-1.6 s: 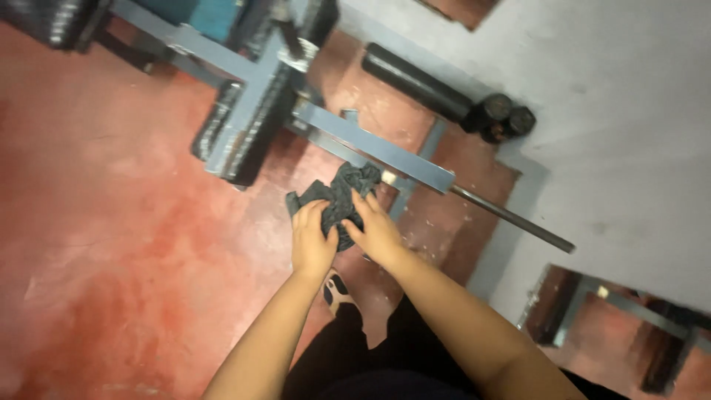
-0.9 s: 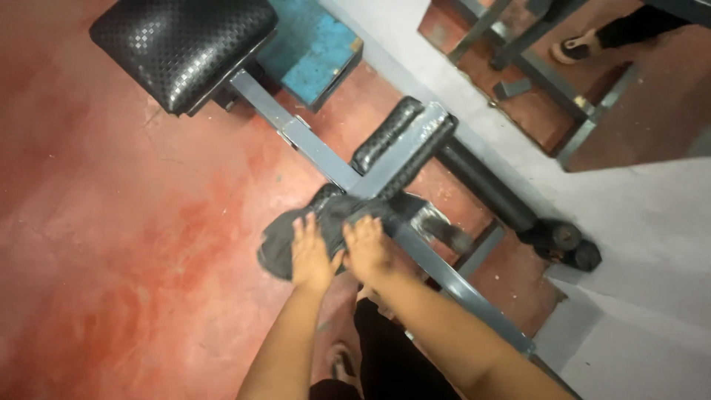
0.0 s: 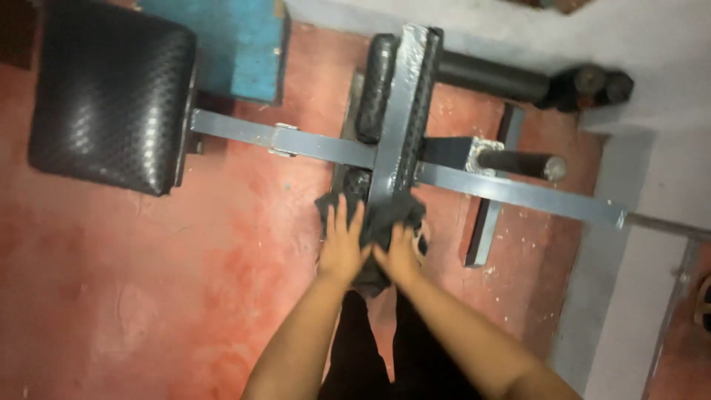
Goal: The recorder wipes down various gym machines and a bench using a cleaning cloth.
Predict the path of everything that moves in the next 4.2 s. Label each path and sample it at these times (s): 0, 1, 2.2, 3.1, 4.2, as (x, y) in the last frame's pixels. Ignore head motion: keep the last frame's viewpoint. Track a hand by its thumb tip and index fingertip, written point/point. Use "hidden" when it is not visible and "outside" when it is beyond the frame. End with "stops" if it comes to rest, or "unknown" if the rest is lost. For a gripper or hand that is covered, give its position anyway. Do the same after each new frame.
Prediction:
dark grey cleaning cloth: (372, 233) (376, 224) (393, 109) (403, 58) (370, 226)
left hand: (373, 250)/(361, 202) (377, 221)/(348, 169) (373, 148)/(377, 84) (391, 91)/(381, 34) (364, 278)/(373, 249)
right hand: (374, 247)/(400, 218) (378, 221)/(404, 195) (377, 100)/(416, 76) (387, 47)/(411, 14) (378, 270)/(387, 240)

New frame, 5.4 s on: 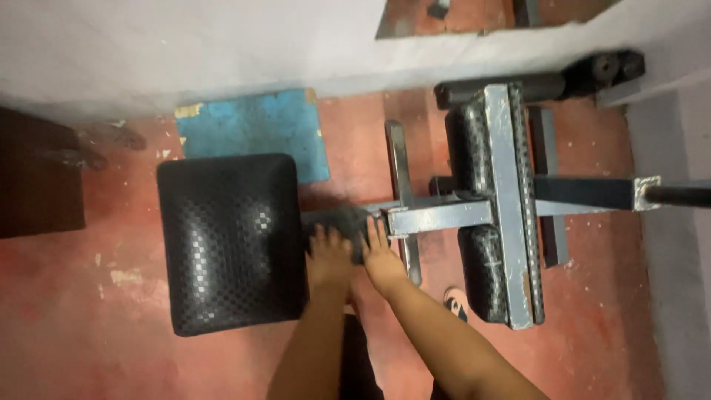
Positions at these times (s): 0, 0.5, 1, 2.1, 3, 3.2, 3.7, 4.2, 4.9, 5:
dark grey cleaning cloth: (344, 228) (355, 320) (266, 335) (223, 169) (265, 313) (230, 337) (203, 277) (209, 181) (238, 288) (247, 322)
left hand: (348, 258)/(342, 239) (343, 324)/(341, 307) (234, 349)/(225, 309) (220, 226)/(198, 166) (230, 335)/(255, 302) (195, 342)/(210, 316) (202, 319)/(187, 259) (188, 237)/(201, 168) (203, 327)/(226, 285) (209, 339)/(237, 316)
right hand: (374, 255)/(359, 232) (374, 305)/(362, 290) (293, 339)/(303, 301) (201, 199)/(220, 149) (275, 341)/(286, 294) (258, 339)/(247, 307) (190, 330)/(217, 252) (181, 235)/(219, 164) (261, 317)/(250, 280) (265, 340)/(268, 311)

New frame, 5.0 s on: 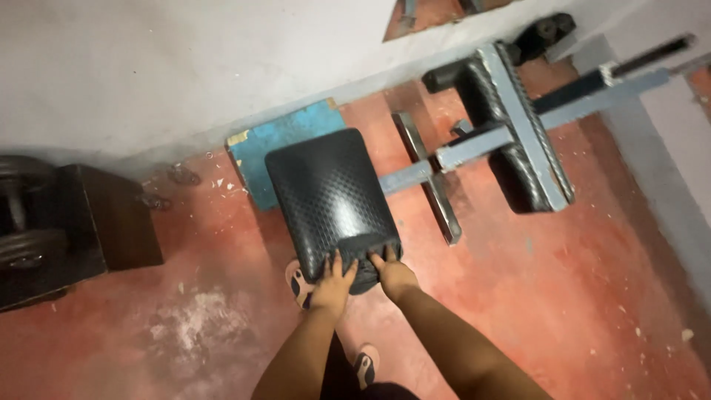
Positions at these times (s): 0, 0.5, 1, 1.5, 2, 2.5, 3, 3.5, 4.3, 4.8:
dark grey cleaning cloth: (362, 261) (443, 337) (428, 240) (391, 197) (170, 242) outside outside outside outside outside
left hand: (337, 282)/(355, 256) (389, 338)/(419, 307) (370, 247)/(403, 213) (351, 216)/(373, 182) (178, 268)/(194, 221) outside outside outside outside outside
right hand: (380, 270)/(373, 251) (454, 336)/(440, 300) (438, 262)/(430, 215) (399, 233)/(395, 170) (257, 251)/(225, 183) (50, 347)/(17, 268) outside outside outside outside

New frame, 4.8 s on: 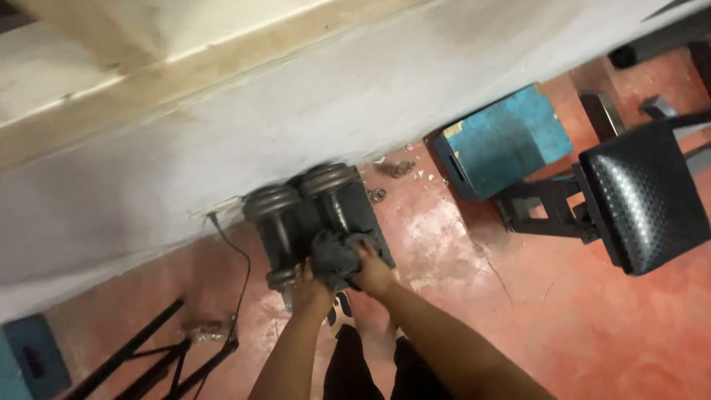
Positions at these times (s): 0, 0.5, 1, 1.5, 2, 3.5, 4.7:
dark grey cleaning cloth: (337, 256) (389, 242) (443, 217) (424, 200) (427, 191) stops
clear glass bottle: (377, 196) (377, 196) (377, 196) (376, 196) (392, 189) (395, 177) (396, 179)
left hand: (336, 290)/(324, 263) (354, 260)/(349, 243) (416, 222)/(407, 210) (387, 199)/(372, 194) (398, 182)/(390, 178) (403, 172)/(396, 168) (402, 172)/(394, 166)
right hand: (356, 277)/(354, 242) (402, 257)/(408, 242) (446, 237)/(453, 216) (430, 215)/(431, 196) (409, 175)/(407, 164) (421, 166)/(418, 160) (417, 175)/(414, 173)

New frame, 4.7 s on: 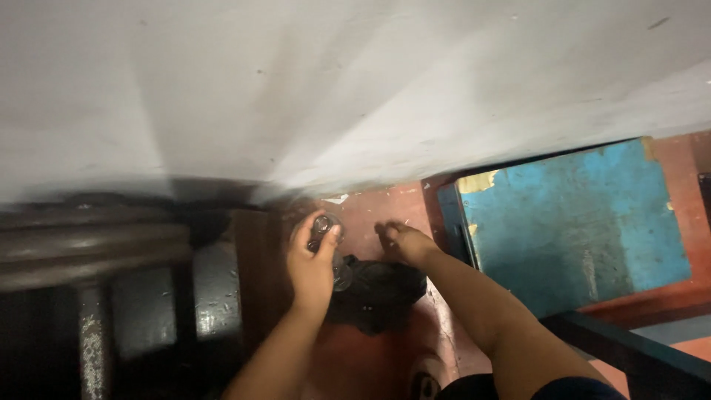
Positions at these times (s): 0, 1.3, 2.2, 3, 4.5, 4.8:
dark grey cleaning cloth: (375, 293) (361, 309) hidden hidden hidden hidden
right hand: (387, 231)/(385, 227) (358, 288)/(355, 267) unknown

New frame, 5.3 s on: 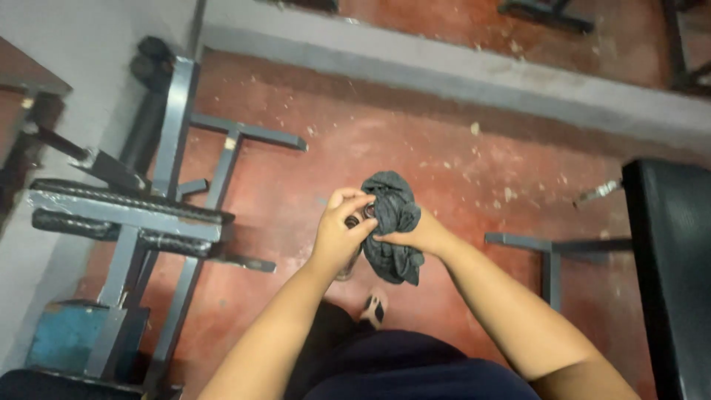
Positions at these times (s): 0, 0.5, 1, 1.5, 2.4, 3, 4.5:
dark grey cleaning cloth: (391, 224) (378, 141) (388, 69) outside outside outside (195, 66)
clear glass bottle: (349, 242) (338, 128) (351, 54) outside outside outside (165, 70)
clear glass bottle: (369, 211) (357, 122) (369, 51) outside outside hidden (177, 69)
left hand: (374, 224)/(373, 201) (360, 127)/(360, 106) (369, 52)/(369, 28) outside outside outside (178, 73)/(169, 63)
right hand: (379, 241)/(374, 210) (366, 154)/(362, 126) (374, 80)/(372, 55) (334, 7)/outside outside outside (190, 65)/(194, 68)

